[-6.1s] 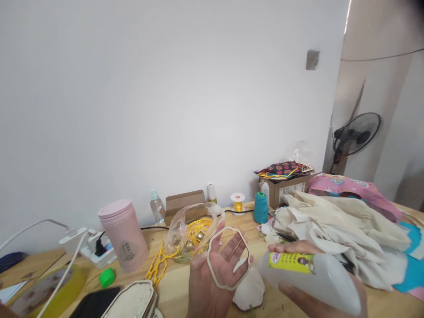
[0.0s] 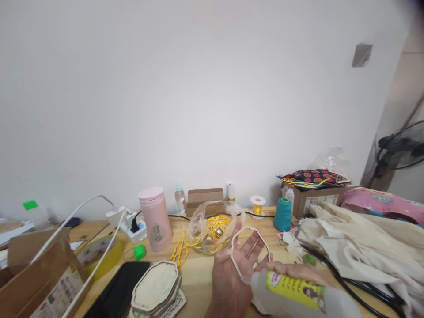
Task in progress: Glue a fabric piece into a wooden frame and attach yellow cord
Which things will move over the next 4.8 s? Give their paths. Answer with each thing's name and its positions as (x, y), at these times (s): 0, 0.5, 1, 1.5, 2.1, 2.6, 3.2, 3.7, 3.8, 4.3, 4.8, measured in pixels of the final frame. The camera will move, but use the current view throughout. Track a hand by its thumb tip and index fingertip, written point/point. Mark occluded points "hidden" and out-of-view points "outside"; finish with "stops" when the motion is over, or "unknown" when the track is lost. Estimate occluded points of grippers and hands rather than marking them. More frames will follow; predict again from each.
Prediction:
scalloped wooden frame ring: (250, 254) (250, 255) (246, 253) (234, 242) (250, 257) (250, 264) (254, 266) (258, 263) (262, 270) (266, 283) (266, 288)
glue bottle with yellow label: hidden hidden (336, 257) (272, 221) (274, 224) stops
left hand: (230, 248)/(239, 220) (231, 248)/(240, 221) (226, 245)/(236, 222) (224, 228)/(221, 216) (254, 244)/(229, 228) (252, 251)/(224, 227) (257, 251)/(240, 239) (253, 274)/(243, 244) (256, 292)/(248, 251) (260, 307)/(253, 263) (262, 317)/(254, 267)

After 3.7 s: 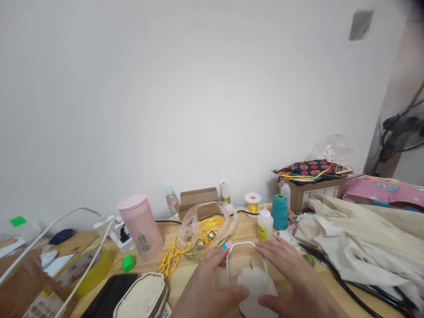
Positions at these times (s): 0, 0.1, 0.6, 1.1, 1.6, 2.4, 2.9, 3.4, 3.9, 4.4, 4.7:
scalloped wooden frame ring: (248, 272) (252, 279) (258, 292) (259, 297) stops
left hand: (241, 286)/(233, 251) (244, 307)/(238, 258) outside/(245, 270) outside/(246, 273) outside/(244, 274) outside/(244, 275) outside/(244, 277) stops
right hand: (267, 293)/(256, 250) (272, 300)/(259, 254) (281, 317)/(265, 261) outside/(265, 267) outside/(266, 265) unknown

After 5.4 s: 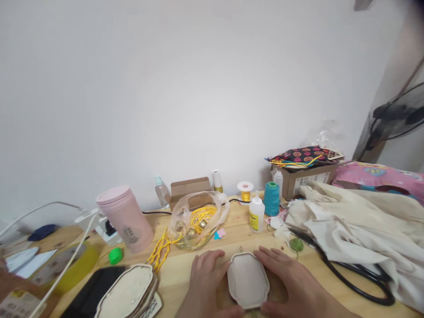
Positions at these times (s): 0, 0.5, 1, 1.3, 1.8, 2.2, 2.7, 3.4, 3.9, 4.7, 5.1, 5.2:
scalloped wooden frame ring: (248, 280) (247, 278) (243, 264) (244, 264) (245, 264) (247, 261) (227, 244) (227, 244) (227, 243) (225, 249) stops
white scalloped fabric panel: (248, 280) (247, 278) (243, 264) (244, 264) (246, 264) (247, 262) (227, 245) (227, 245) (227, 243) (225, 250) stops
left hand: (238, 312)/(233, 264) (237, 315)/(230, 262) (230, 267)/(228, 254) (233, 271)/(233, 258) (229, 247)/(231, 237) (237, 234)/(243, 232) (211, 229)/(215, 227) (209, 232)/(214, 228) (208, 232)/(213, 229) (210, 232)/(213, 230) stops
right hand: (271, 310)/(254, 253) (270, 303)/(252, 255) (281, 282)/(259, 249) (262, 271)/(251, 245) (242, 230)/(242, 245) (242, 231)/(242, 245) (233, 268)/(235, 266) (238, 259)/(241, 264) (238, 258)/(234, 258) (236, 267)/(233, 267) (241, 249)/(248, 270) (241, 249)/(250, 270)

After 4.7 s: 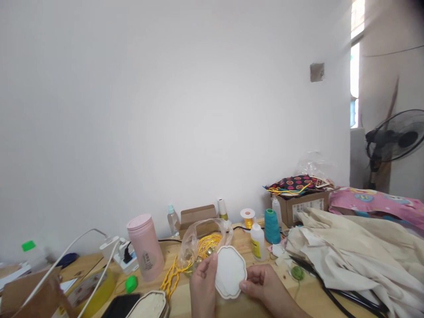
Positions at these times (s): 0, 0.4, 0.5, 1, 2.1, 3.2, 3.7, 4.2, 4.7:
scalloped wooden frame ring: (230, 272) (230, 273) (231, 274) (238, 251) (250, 271) (249, 273) (244, 274) (245, 278) (248, 286)
white scalloped fabric panel: (230, 272) (230, 273) (231, 274) (238, 251) (250, 271) (249, 273) (244, 275) (245, 280) (248, 287)
left hand: (217, 255)/(220, 255) (217, 255)/(220, 253) (219, 257)/(222, 253) (215, 253)/(223, 249) (240, 267)/(247, 265) (222, 259)/(222, 261) (233, 260)/(238, 255) (236, 264)/(236, 258) (240, 268)/(241, 264)
right hand: (239, 286)/(238, 289) (243, 270)/(250, 293) (243, 270)/(253, 293) (251, 255)/(257, 278) (254, 249)/(248, 256) (254, 249)/(247, 257) (250, 255)/(241, 258) (249, 264)/(241, 265) (249, 265)/(247, 271)

